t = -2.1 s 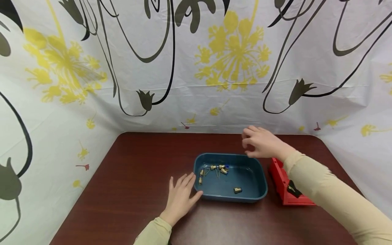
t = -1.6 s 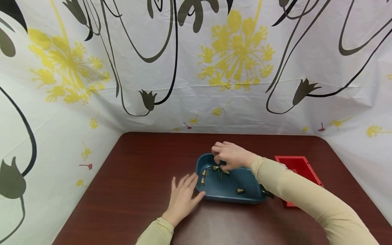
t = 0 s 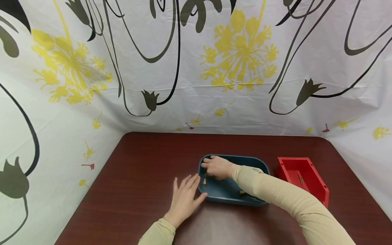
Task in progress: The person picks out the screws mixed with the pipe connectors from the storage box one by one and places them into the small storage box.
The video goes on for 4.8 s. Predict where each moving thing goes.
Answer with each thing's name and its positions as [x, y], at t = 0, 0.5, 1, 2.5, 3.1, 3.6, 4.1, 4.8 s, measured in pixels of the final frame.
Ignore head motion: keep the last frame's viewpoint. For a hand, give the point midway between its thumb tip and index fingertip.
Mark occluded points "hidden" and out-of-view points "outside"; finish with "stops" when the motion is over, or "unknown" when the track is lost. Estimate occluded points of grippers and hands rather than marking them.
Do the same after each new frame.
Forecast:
thin metal screw: hidden hidden [209, 169] [265, 159] [294, 165] [302, 179] hidden hidden
right hand: [214, 177] [215, 178] [218, 172] [273, 157] [300, 166] [308, 179] [307, 185] [307, 181]

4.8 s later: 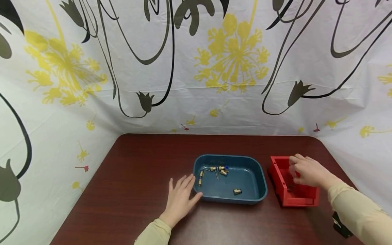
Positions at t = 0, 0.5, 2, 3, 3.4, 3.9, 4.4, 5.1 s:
thin metal screw: [216, 174] [216, 174] hidden hidden hidden hidden hidden [233, 158]
right hand: [298, 179] [287, 162] [216, 170] [216, 175] [217, 174] [217, 175] [216, 173] [237, 155]

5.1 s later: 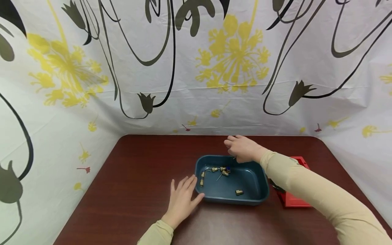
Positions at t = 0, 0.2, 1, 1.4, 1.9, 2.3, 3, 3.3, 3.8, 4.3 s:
thin metal screw: [234, 159] [248, 155] [288, 162] [292, 172] hidden hidden [292, 186] hidden hidden hidden
right hand: [238, 156] [253, 153] [293, 163] [297, 173] [296, 179] [295, 183] [272, 159] [245, 158] [223, 169] [220, 176]

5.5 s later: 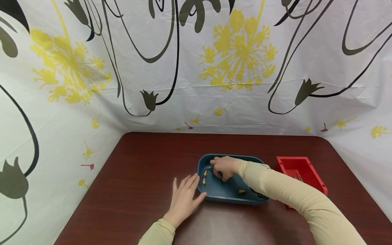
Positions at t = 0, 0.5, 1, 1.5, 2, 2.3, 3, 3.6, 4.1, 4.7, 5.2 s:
thin metal screw: hidden hidden hidden hidden [239, 167] [252, 165] [285, 165] [295, 178] [297, 181] stops
right hand: [226, 179] [225, 177] [225, 178] [227, 173] [246, 169] [257, 167] [290, 166] [302, 179] [302, 182] [279, 161] [235, 163]

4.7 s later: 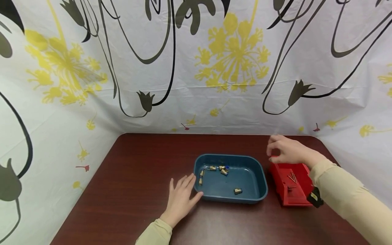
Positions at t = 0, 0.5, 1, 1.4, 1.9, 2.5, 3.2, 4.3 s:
right hand: [274, 160] [231, 162] [214, 172] [211, 175] [210, 176] [212, 177] [215, 178] [215, 190]

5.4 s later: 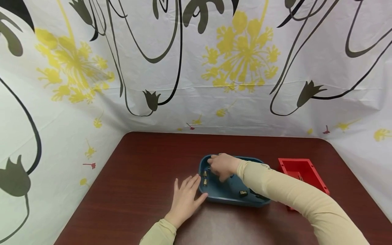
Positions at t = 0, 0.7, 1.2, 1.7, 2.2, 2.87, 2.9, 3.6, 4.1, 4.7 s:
thin metal screw: hidden [237, 166] [262, 164] [288, 165] [300, 175] [301, 179] [301, 179] [302, 185] hidden hidden
right hand: [225, 178] [243, 167] [268, 165] [294, 167] [305, 176] [305, 176] [304, 175] [269, 157] [241, 160] [222, 172]

